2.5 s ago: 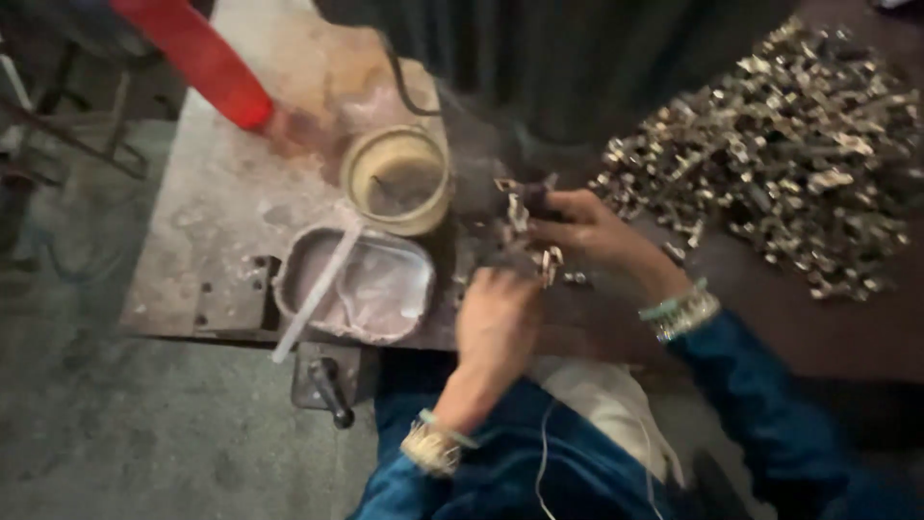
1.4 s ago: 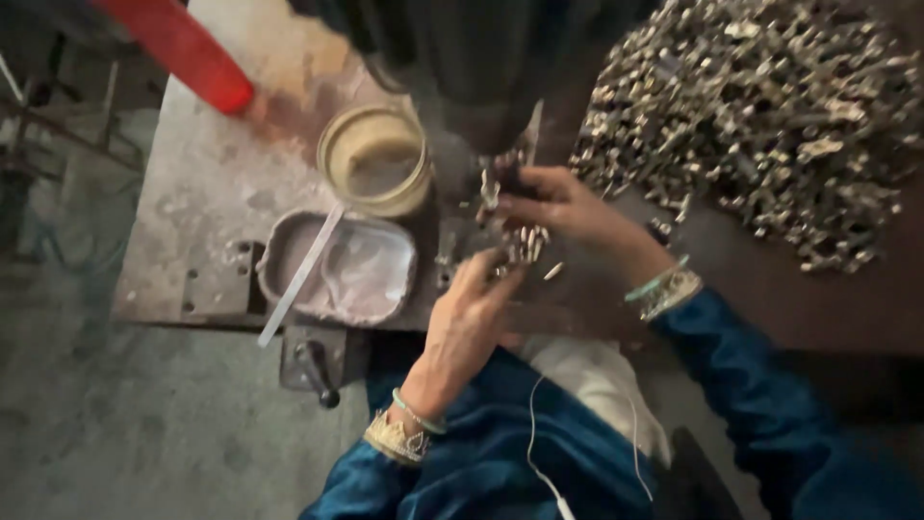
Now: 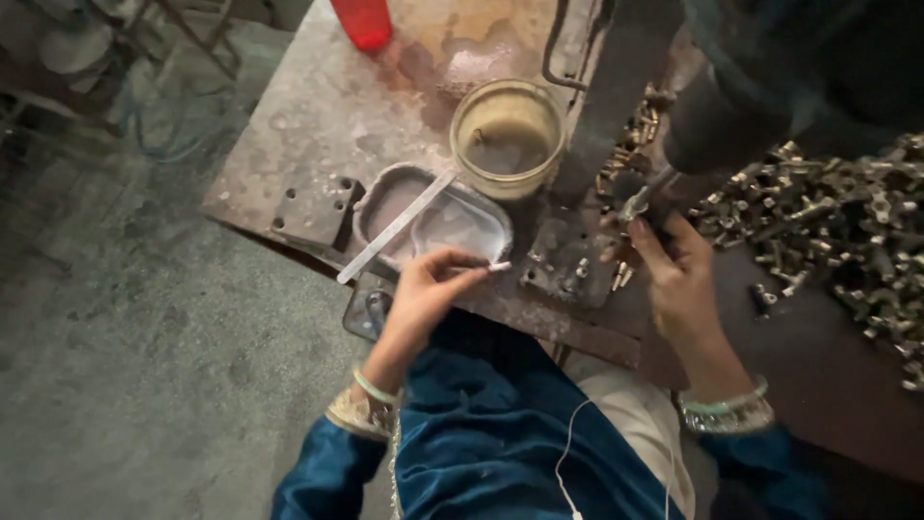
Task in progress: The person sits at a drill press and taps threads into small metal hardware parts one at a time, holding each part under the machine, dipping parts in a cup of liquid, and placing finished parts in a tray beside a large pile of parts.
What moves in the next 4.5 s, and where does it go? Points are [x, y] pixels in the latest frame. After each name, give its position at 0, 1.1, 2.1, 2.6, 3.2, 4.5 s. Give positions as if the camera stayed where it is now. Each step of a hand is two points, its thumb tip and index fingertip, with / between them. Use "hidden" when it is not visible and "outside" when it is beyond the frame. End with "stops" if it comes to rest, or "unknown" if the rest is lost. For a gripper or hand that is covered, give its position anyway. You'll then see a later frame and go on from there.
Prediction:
dark holding jig: [635, 195] [644, 209] [613, 267] [586, 274] [641, 211] [650, 204]
small flanged metal part: [634, 207] [629, 213] [599, 263] [547, 166] hidden hidden
small flanged metal part: [577, 274] [554, 259] hidden hidden [634, 210] [623, 206]
left hand: [479, 274]/[483, 266] [564, 275]/[554, 236] [574, 261]/[593, 236] [539, 209]/[535, 174] [631, 231]/[606, 186] [589, 307]/[628, 275]
right hand: [633, 225]/[620, 209] [637, 231]/[624, 212] [611, 272]/[609, 251] [604, 309]/[594, 287] [629, 238]/[622, 218] [630, 229]/[608, 210]

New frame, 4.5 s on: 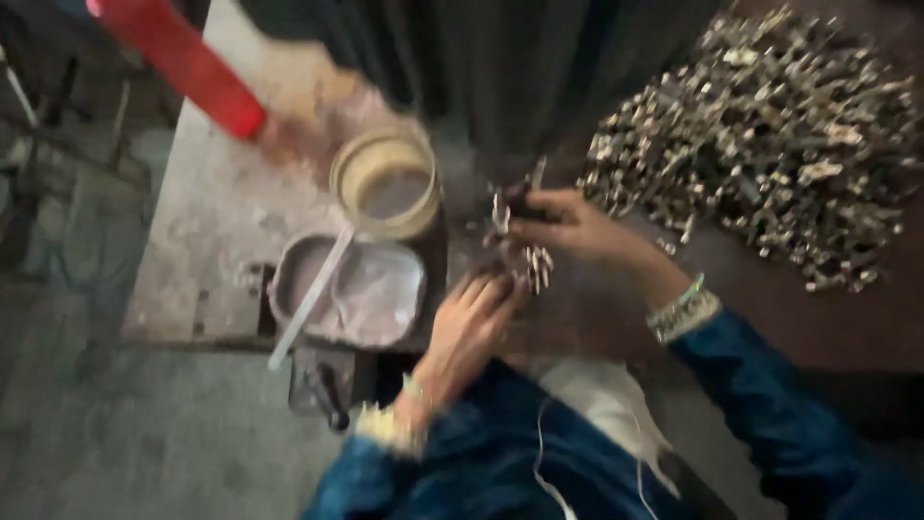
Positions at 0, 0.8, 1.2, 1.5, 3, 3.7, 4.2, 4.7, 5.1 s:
dark holding jig: [523, 204] [516, 220] [501, 205] [506, 205] [516, 219] [529, 273] [505, 291] [525, 220] [526, 214]
small flanged metal part: [501, 212] [499, 223] [501, 218] [505, 218] [513, 224] [517, 278] [389, 190] hidden hidden
small flanged metal part: [504, 277] [492, 293] [492, 293] [492, 293] [468, 312] hidden hidden [512, 219] [504, 210]
left hand: [504, 313]/[524, 274] [508, 356]/[509, 337] [389, 330]/[393, 316] [392, 320]/[394, 308] [470, 320]/[464, 302] [460, 290]/[466, 252] [407, 231]/[382, 197] [504, 242]/[493, 208] [597, 312]/[605, 289]
right hand: [512, 232]/[490, 219] [511, 233]/[495, 216] [509, 235]/[496, 223] [507, 231]/[494, 218] [515, 238]/[501, 228] [529, 280]/[522, 260] [524, 315]/[505, 293] [520, 241]/[514, 216] [511, 233]/[501, 222]

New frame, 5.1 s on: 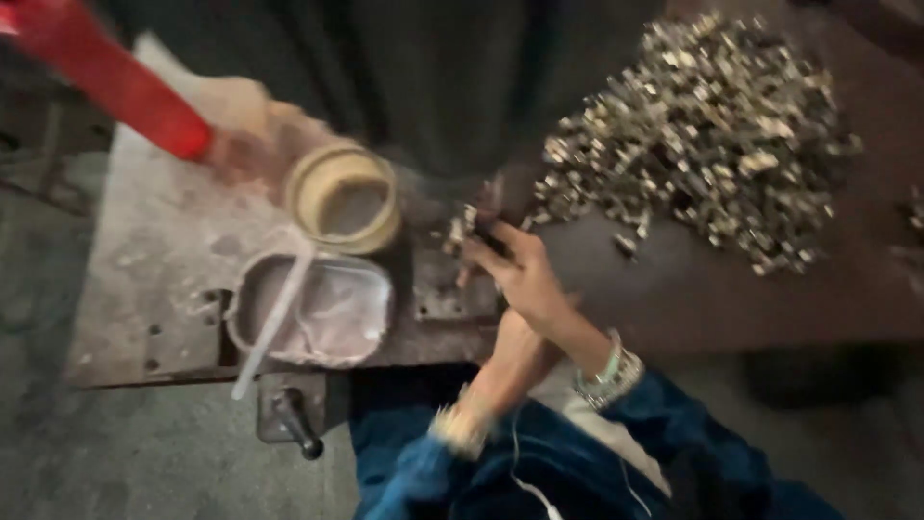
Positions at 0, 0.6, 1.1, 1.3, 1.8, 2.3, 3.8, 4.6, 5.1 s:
dark holding jig: [485, 228] [466, 227] [473, 216] [473, 220] [473, 221] [479, 226] [479, 233] [471, 229] [482, 237]
small flanged metal part: [463, 225] [450, 243] [451, 225] [452, 228] [452, 229] [457, 228] [462, 235] [463, 241] [466, 243]
small flanged metal part: hidden [511, 357] [484, 285] [492, 285] [455, 302] [462, 298] [462, 298] [438, 296] [436, 321]
small metal pin: hidden hidden hidden hidden hidden [537, 316] [451, 326] hidden hidden
left hand: [564, 317]/[570, 294] [515, 366]/[523, 348] [477, 336]/[494, 288] [486, 322]/[498, 291] [466, 322]/[451, 276] [535, 347]/[538, 320] [444, 346]/[438, 333] [444, 309]/[432, 287] [432, 329]/[418, 299]
right hand: [471, 249]/[461, 238] [466, 242]/[442, 228] [470, 240]/[449, 227] [469, 239]/[447, 229] [468, 241]/[446, 231] [462, 253]/[449, 239] [474, 248]/[463, 238] [475, 253]/[463, 243] [477, 257]/[465, 247]

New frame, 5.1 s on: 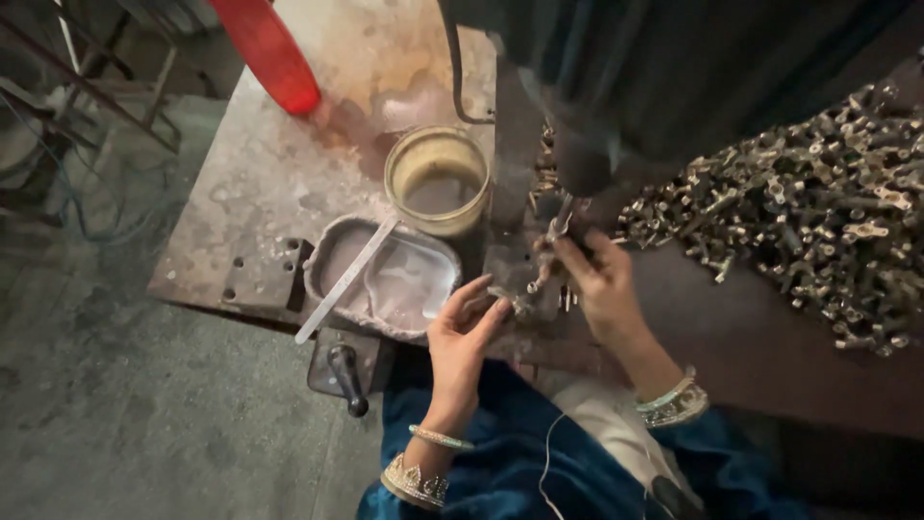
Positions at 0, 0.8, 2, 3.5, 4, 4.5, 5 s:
dark holding jig: [569, 228] [555, 285] [560, 217] [562, 220] [570, 212] [566, 219] [564, 223]
small flanged metal part: [556, 230] [528, 270] hidden hidden hidden hidden hidden
small flanged metal part: [505, 300] hidden [536, 218] [538, 224] [547, 214] [556, 220] [559, 222]
small flanged metal part: hidden hidden hidden [551, 299] [531, 285] stops
small metal pin: hidden hidden hidden hidden hidden [452, 285] [434, 305]
left hand: [503, 306]/[492, 275] [508, 264]/[510, 244] [578, 246]/[541, 237] [539, 332]/[570, 292] [591, 304]/[598, 289] [446, 310]/[453, 295] [418, 305]/[420, 292]
right hand: [560, 246]/[548, 235] [546, 306]/[544, 279] [544, 241]/[540, 219] [557, 233]/[537, 217] [557, 233]/[536, 226] [555, 242]/[544, 228] [561, 241]/[549, 225]

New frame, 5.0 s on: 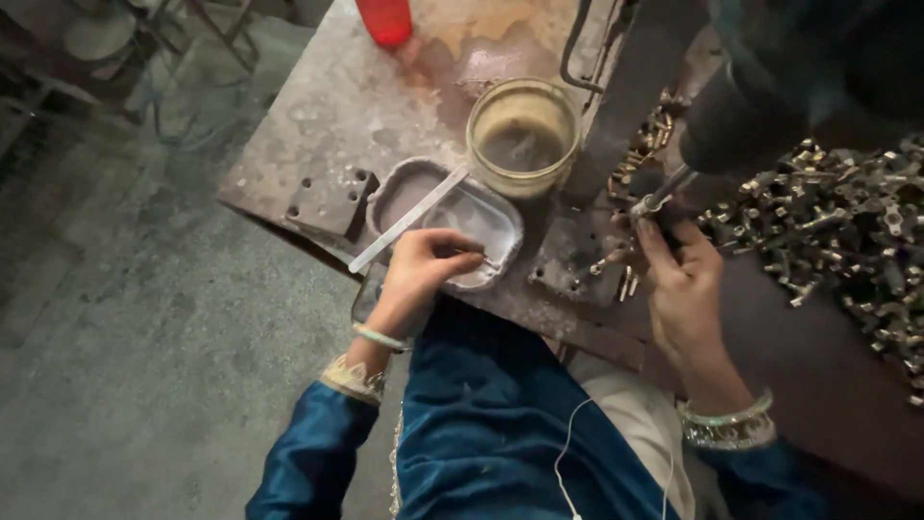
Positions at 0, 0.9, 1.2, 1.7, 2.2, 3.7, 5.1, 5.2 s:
dark holding jig: [653, 207] [644, 203] [652, 205] [659, 210] [637, 247] [656, 210] [663, 202] [660, 197]
small flanged metal part: [645, 205] [638, 208] [641, 209] [647, 214] [623, 237] hidden hidden hidden
small flanged metal part: [593, 270] [573, 260] [591, 238] [565, 281] hidden [627, 209] stops
small flanged metal part: hidden hidden hidden hidden hidden hidden [641, 351] [661, 335]
left hand: [475, 261]/[479, 249] [571, 276]/[572, 249] [579, 261]/[596, 232] [562, 290]/[554, 260] [594, 249]/[621, 213] [624, 316]/[634, 291] [646, 358]/[651, 345] [657, 348]/[675, 329]
right hand: [645, 224]/[636, 205] [639, 226]/[626, 212] [642, 226]/[630, 212] [649, 229]/[636, 214] [626, 259]/[621, 239] [633, 231]/[618, 215] [649, 217]/[631, 191] [649, 217]/[625, 194]

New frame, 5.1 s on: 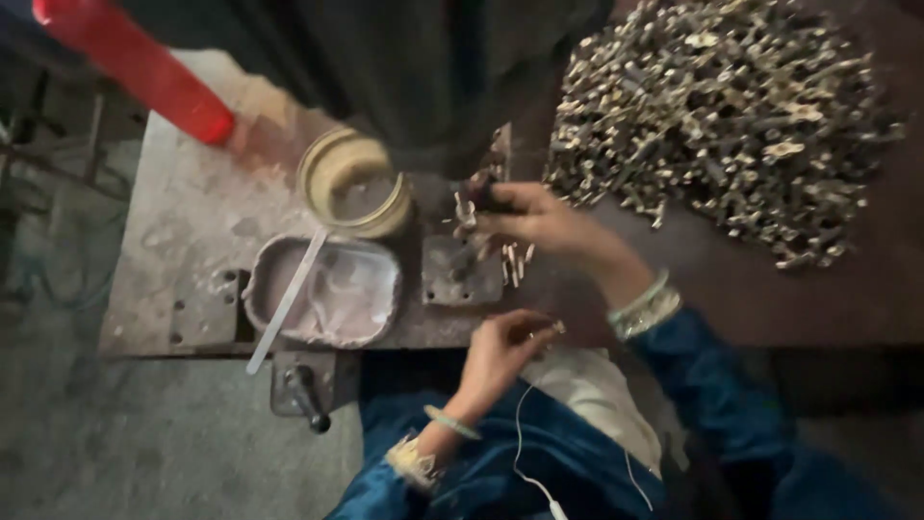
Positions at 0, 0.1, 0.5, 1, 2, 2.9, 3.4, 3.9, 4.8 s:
dark holding jig: [488, 199] [481, 197] [487, 189] [491, 202] [479, 214] [476, 203] [485, 211] [500, 225] [497, 268]
small flanged metal part: [465, 212] [462, 212] [468, 199] [471, 207] [474, 218] [478, 213] [482, 222] [433, 213] [346, 196]
small flanged metal part: [546, 331] [536, 316] [486, 267] [478, 288] [478, 288] [460, 267] [450, 294] [433, 234] [480, 275]
small metal pin: hidden hidden hidden [530, 257] [386, 316] hidden hidden hidden hidden
left hand: [549, 336]/[551, 322] [534, 331]/[543, 307] [486, 317]/[500, 266] [544, 293]/[541, 280] [368, 326]/[369, 310] [461, 289]/[450, 268] [448, 306]/[446, 288] [401, 263]/[358, 215] [422, 271]/[412, 250]
right hand: [481, 218]/[460, 200] [478, 219]/[454, 206] [482, 220]/[462, 205] [483, 223]/[468, 210] [477, 235]/[465, 225] [486, 232]/[473, 226] [487, 238]/[473, 229] [497, 244]/[486, 233] [490, 292]/[493, 266]

